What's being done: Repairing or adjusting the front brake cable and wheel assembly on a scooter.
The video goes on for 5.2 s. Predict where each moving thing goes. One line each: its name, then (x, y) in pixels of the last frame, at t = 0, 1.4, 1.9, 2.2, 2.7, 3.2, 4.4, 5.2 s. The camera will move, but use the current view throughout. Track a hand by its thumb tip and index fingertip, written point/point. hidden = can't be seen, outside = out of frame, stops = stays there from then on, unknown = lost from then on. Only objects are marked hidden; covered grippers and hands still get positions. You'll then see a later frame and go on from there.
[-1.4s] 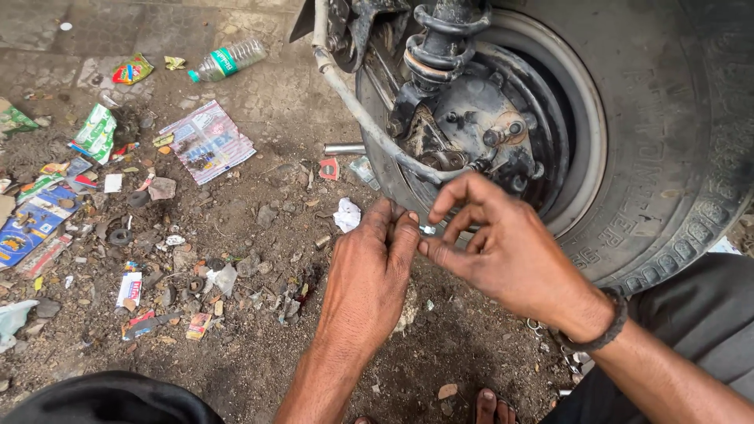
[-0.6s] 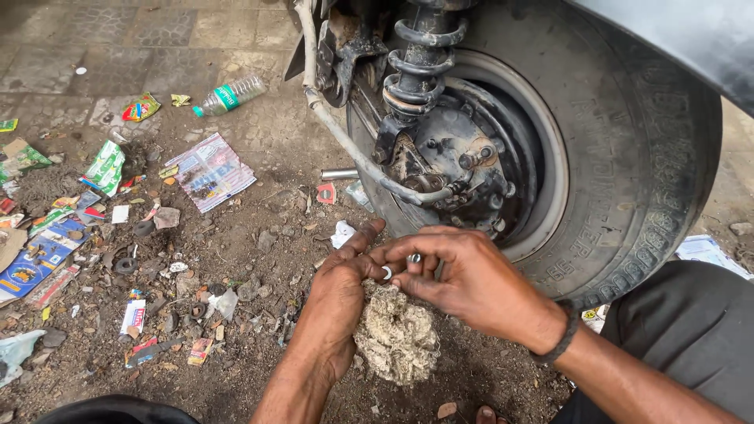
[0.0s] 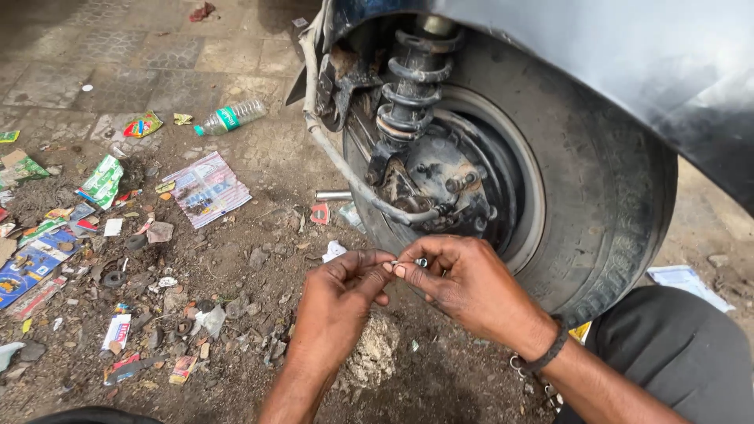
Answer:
wad of cotton waste: (369, 351) (388, 331) (391, 302) (393, 295) (386, 294) (392, 273) hidden (271, 252)
small silver bolt: (421, 263) (401, 237) (399, 230) (398, 225) (396, 219) hidden hidden hidden
left hand: (385, 274)/(392, 264) (398, 249)/(402, 236) (390, 235)/(394, 226) (392, 231)/(397, 225) (389, 228)/(395, 217) (400, 221)/(402, 207) (285, 201)/(287, 202) (255, 186)/(258, 185)
right hand: (396, 275)/(399, 274) (405, 255)/(408, 240) (444, 224)/(445, 216) (418, 239)/(415, 206) (418, 228)/(411, 213) (417, 237)/(414, 205) (385, 291)/(381, 287) (299, 330)/(310, 340)

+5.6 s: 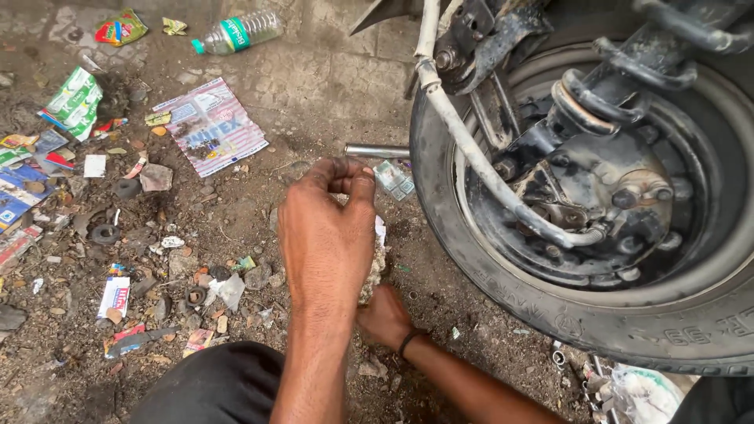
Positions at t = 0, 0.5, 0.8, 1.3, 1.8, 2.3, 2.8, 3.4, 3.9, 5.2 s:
wad of cotton waste: (373, 269) (404, 291) (457, 282) (479, 266) (480, 301) (514, 307) (517, 309) (504, 306) (500, 300) (497, 306)
small silver bolt: hidden hidden (557, 335) (548, 205) (559, 220) (552, 223) (554, 224) (564, 225) (554, 210) hidden
left hand: (362, 176)/(358, 178) (376, 173)/(366, 163) (452, 137)/(456, 163) (473, 126)/(484, 181) (514, 234)/(495, 211) (543, 245)/(536, 210) (544, 241)/(536, 210) (542, 243)/(537, 214) (535, 234)/(526, 218) (533, 239)/(519, 197)
right hand: (350, 309)/(367, 321) (401, 306)/(385, 286) (569, 360)/(545, 327) (574, 218)/(547, 198) (573, 237)/(541, 209) (570, 235)/(549, 210) (573, 234)/(548, 209) (579, 229)/(553, 207) (606, 250)/(550, 211) (560, 261)/(560, 226)

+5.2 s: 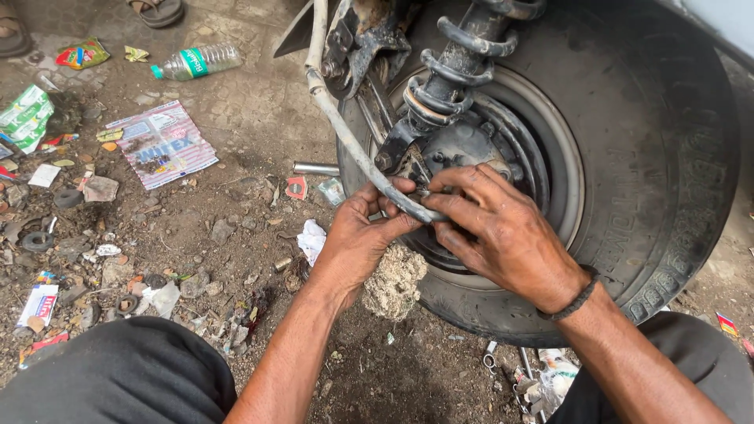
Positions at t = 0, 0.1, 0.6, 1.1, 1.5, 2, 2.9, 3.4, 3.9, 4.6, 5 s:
wad of cotton waste: (394, 283) (394, 281) (394, 282) (395, 281) (396, 280) (394, 282) (395, 284) (394, 285) (394, 283) (371, 291) (380, 278)
left hand: (420, 221)/(412, 188) (421, 222)/(413, 188) (421, 219)/(411, 190) (417, 220)/(411, 191) (414, 221)/(410, 190) (420, 220)/(411, 193) (419, 217)/(411, 195) (417, 216)/(411, 196) (415, 215)/(410, 196) (400, 219)/(396, 211) (407, 192)/(397, 175)
right hand: (436, 236)/(428, 203) (437, 236)/(432, 207) (433, 238)/(429, 200) (441, 236)/(433, 180) (445, 239)/(433, 171) (436, 237)/(433, 208) (435, 236)/(437, 205) (434, 234)/(437, 199) (434, 236)/(445, 210) (436, 232)/(446, 204) (437, 231)/(440, 197)

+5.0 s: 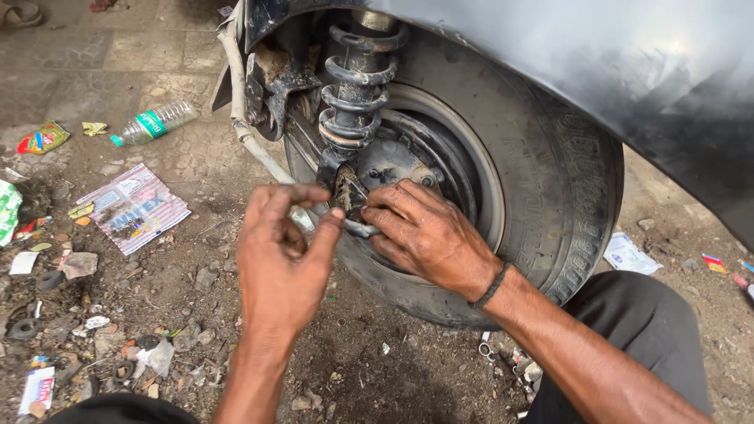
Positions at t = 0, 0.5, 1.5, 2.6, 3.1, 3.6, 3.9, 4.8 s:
wad of cotton waste: (332, 300) (332, 282) hidden (279, 258) (247, 252) (263, 269) (282, 282) (297, 266)
small silver bolt: hidden hidden (396, 213) (377, 228) (373, 226) (369, 224) (367, 222) (375, 219)
left hand: (335, 218)/(323, 203) (326, 200)/(320, 195) (382, 224)/(373, 214) (373, 237)/(354, 226) (369, 227)/(346, 221) (358, 215)/(320, 207) (371, 227)/(339, 216) (372, 225)/(352, 215)
right hand: (375, 245)/(367, 216) (380, 240)/(375, 207) (493, 321)/(478, 287) (535, 369)/(513, 346) (540, 346)/(528, 328) (537, 352)/(525, 333) (518, 358)/(498, 337) (501, 353)/(477, 329)

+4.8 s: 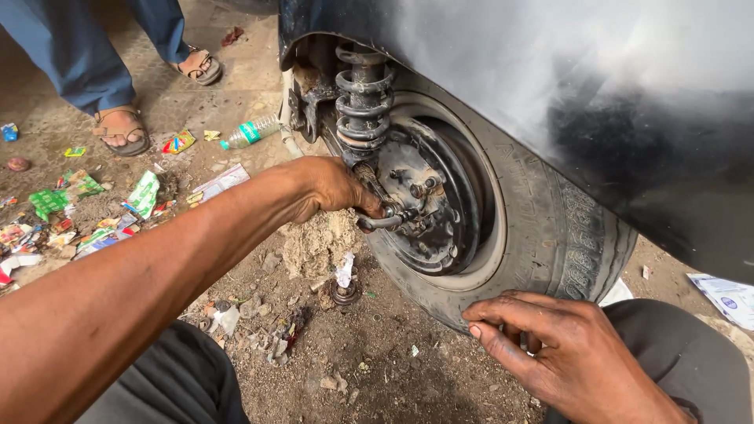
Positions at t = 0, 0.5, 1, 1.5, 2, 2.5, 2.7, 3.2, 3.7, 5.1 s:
left hand: (383, 214)/(373, 207) (379, 221)/(377, 233) (382, 216)/(378, 205) (379, 219)/(378, 221) (382, 219)/(379, 221) (386, 218)/(372, 205) (385, 216)/(380, 222) (382, 215)/(379, 225) (385, 218)/(379, 222) (382, 210)/(367, 194)

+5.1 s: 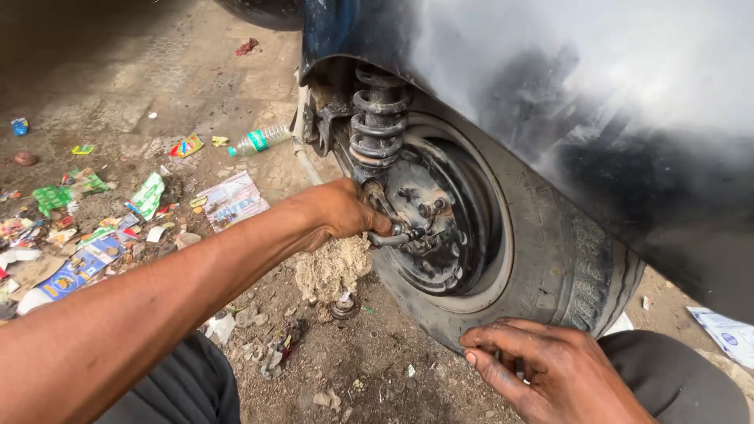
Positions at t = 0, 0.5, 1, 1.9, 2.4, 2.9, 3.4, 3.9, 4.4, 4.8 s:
wad of cotton waste: (333, 269) (325, 306) (347, 281) (351, 282) (351, 281) (352, 276) (350, 274) (354, 276) (351, 274) (354, 270)
small silver bolt: (397, 228) (395, 228) (378, 223) (379, 223) (378, 222) hidden hidden hidden hidden hidden
left hand: (390, 228)/(376, 212) (341, 211)/(348, 232) (345, 197)/(360, 218) (351, 200)/(362, 221) (353, 199)/(355, 229) (352, 200)/(354, 228) (350, 201)/(353, 221) (351, 199)/(360, 220) (350, 203)/(357, 224) (347, 199)/(361, 214)
right hand: (480, 362)/(466, 343) (432, 291)/(422, 261) (391, 247)/(386, 216) (392, 251)/(384, 216) (391, 248)/(381, 210) (389, 247)/(378, 221) (385, 243)/(377, 219) (389, 249)/(379, 223) stops

